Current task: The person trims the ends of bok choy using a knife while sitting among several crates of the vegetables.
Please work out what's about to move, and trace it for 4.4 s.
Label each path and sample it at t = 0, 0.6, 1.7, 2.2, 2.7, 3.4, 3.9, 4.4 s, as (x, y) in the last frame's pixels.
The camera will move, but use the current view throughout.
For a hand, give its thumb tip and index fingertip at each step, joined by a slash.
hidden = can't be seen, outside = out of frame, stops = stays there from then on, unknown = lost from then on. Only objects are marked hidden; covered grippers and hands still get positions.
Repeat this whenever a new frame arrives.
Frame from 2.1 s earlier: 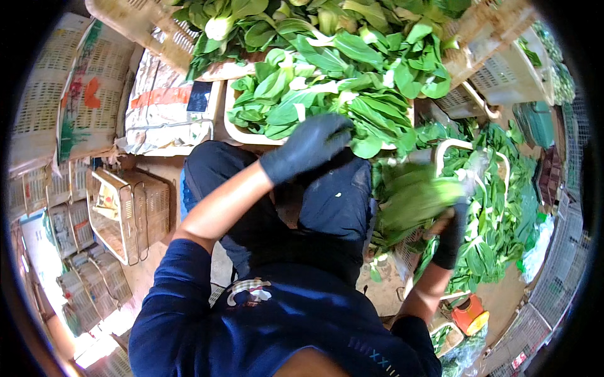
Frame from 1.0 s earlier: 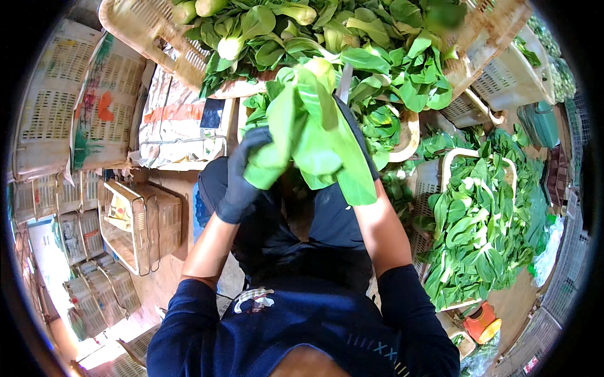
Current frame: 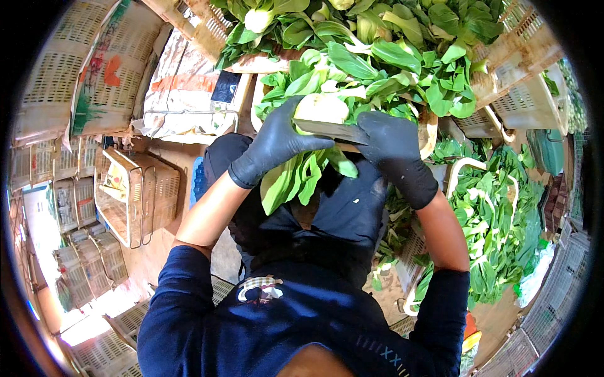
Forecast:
knife with wooden handle: (340, 132) (391, 79) (377, 69) (380, 84) (398, 125) (511, 246) (385, 128) (373, 118)
large bok choy head: (310, 141) (285, 131) (330, 127) (295, 137) (314, 174) (558, 214) hidden hidden
left hand: (330, 144)/(314, 101) (296, 123)/(283, 86) (348, 104)/(334, 76) (308, 131)/(313, 89) (339, 217)/(343, 136) (366, 144)/(370, 129) (284, 128)/(289, 108) (298, 125)/(298, 114)
right hand: (349, 139)/(364, 129) (389, 105)/(389, 102) (353, 83)/(359, 86) (379, 82)/(394, 88) (390, 134)/(396, 137) (520, 237)/(516, 220) (374, 135)/(382, 131) (369, 130)/(370, 124)

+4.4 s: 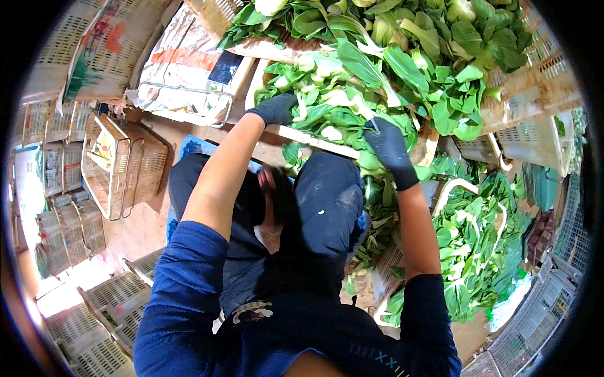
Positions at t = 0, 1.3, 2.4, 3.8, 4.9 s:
knife with wooden handle: (373, 123) (443, 128) (318, 122) (384, 99) (454, 137)
bok choy head: hidden (415, 88) (302, 116) (356, 134) hidden
left hand: (294, 118)/(296, 106) (299, 120)/(304, 107) (313, 132)/(309, 89) (346, 112)/(358, 94) (344, 111)/(332, 91)
right hand: (366, 135)/(368, 128) (408, 113)/(420, 101) (333, 131)/(344, 128) (355, 126)/(364, 106) (435, 139)/(428, 135)

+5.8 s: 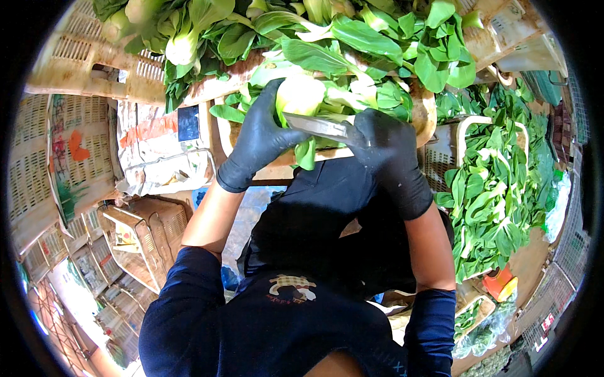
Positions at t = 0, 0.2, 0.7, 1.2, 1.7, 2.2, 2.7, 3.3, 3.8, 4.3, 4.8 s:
knife with wooden handle: (326, 128) (323, 128) (340, 100) (367, 105) (538, 162) (509, 129) (503, 125) (487, 112) (486, 112) (479, 109) (370, 107)
bok choy head: (300, 111) (304, 132) (292, 133) (328, 152) (571, 107) hidden hidden hidden hidden hidden hidden
bok choy head: hidden hidden hidden hidden hidden hidden hidden (220, 112) (288, 107) (295, 105) (340, 124)
left hand: (316, 130)/(295, 83) (319, 148)/(298, 98) (306, 149)/(284, 103) (328, 131)/(324, 108) (266, 120)/(244, 98) (275, 144)/(275, 130) (239, 116)/(229, 97) (219, 129)/(204, 105) (264, 147)/(277, 141) (283, 111)/(267, 90) (329, 147)/(324, 115)
right hand: (347, 132)/(359, 130) (341, 136)/(352, 131) (353, 115)/(360, 116) (345, 138)/(347, 108) (551, 157)/(534, 120) (514, 114)/(501, 95) (483, 117)/(497, 94) (464, 108)/(474, 82) (460, 114)/(470, 82) (449, 110)/(449, 87) (365, 112)/(349, 113)

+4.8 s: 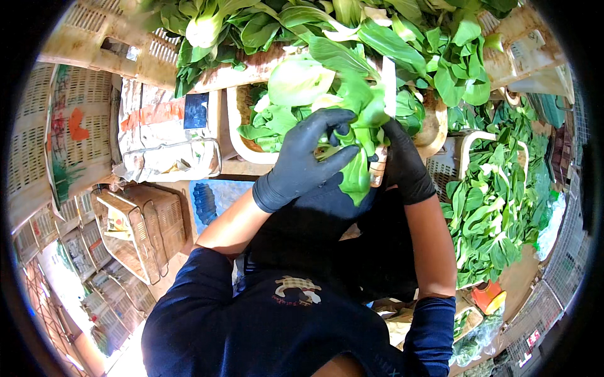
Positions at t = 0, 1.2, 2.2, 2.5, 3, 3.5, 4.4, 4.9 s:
knife with wooden handle: (387, 113) (351, 158) (379, 110) (393, 104) (428, 98) (525, 192) (513, 167) (387, 117)
bok choy head: (359, 127) (323, 115) (341, 162) (348, 151) (309, 133) (559, 144) hidden hidden
left hand: (348, 149)/(347, 116) (329, 130)/(319, 91) (331, 139)/(330, 118) (319, 105)/(309, 86) (306, 121)/(335, 106) (375, 136)/(385, 126) (302, 145)/(315, 131) (324, 84)/(336, 80)
right hand: (382, 117)/(366, 117) (356, 147)/(367, 143) (359, 148)/(357, 127) (365, 128)/(371, 123) (398, 102)/(414, 83) (535, 184)/(528, 160) (510, 154)/(520, 137) (379, 133)/(398, 104)

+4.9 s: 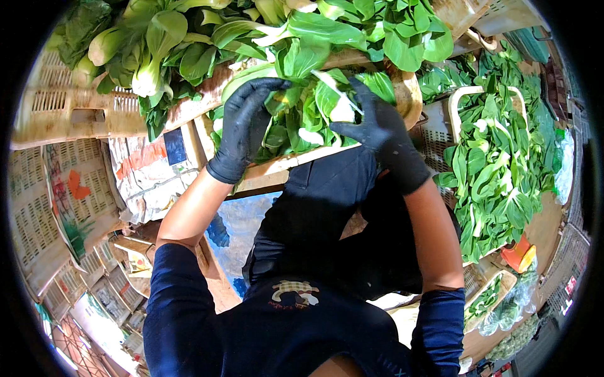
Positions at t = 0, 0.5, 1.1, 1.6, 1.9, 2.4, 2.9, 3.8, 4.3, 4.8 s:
knife with wooden handle: (347, 102) (371, 83) (406, 112) (430, 82) (426, 71) (417, 75) (415, 62) (389, 87) (325, 114) (312, 136)
bok choy head: hidden hidden (271, 7) (271, 7) (271, 7) (271, 7) (271, 7) (267, 20) (247, 122) (280, 154)
left hand: (267, 92)/(279, 83) (319, 108)/(317, 74) (311, 129)/(315, 107) (315, 93)/(317, 64) (344, 6)/outside (287, 142)/(295, 123) (324, 62)/(327, 39) (286, 37)/(252, 12) (243, 97)/(244, 75) (297, 164)/(282, 114)
right hand: (343, 121)/(355, 85) (358, 107)/(366, 94) (397, 116)/(410, 120) (415, 92)/(414, 86) (412, 85)/(410, 79) (406, 86)/(404, 80) (403, 77)/(400, 72) (382, 97)/(395, 105) (338, 129)/(349, 123) (320, 138)/(331, 132)

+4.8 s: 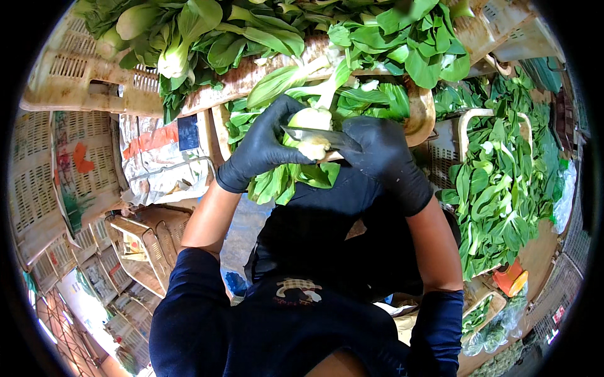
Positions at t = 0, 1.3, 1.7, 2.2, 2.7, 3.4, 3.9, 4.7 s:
knife with wooden handle: (330, 139) (369, 92) (359, 91) (355, 96) (325, 135) (357, 89) (345, 108) (321, 128)
bok choy head: (300, 151) (338, 170) (311, 137) (292, 127) (257, 115) (297, 141) (308, 157) (281, 146)
left hand: (315, 162)/(305, 113) (299, 97)/(310, 89) (329, 126)/(328, 97) (297, 96)/(305, 87) (243, 79)/(242, 69) (275, 94)/(301, 91) (331, 153)/(328, 114) (303, 141)/(298, 100)
right hand: (338, 141)/(349, 137) (355, 129)/(341, 108) (346, 116)/(348, 106) (329, 126)/(337, 117) (303, 170)/(310, 156) (330, 116)/(335, 93) (321, 137)/(329, 111) (341, 131)/(353, 127)

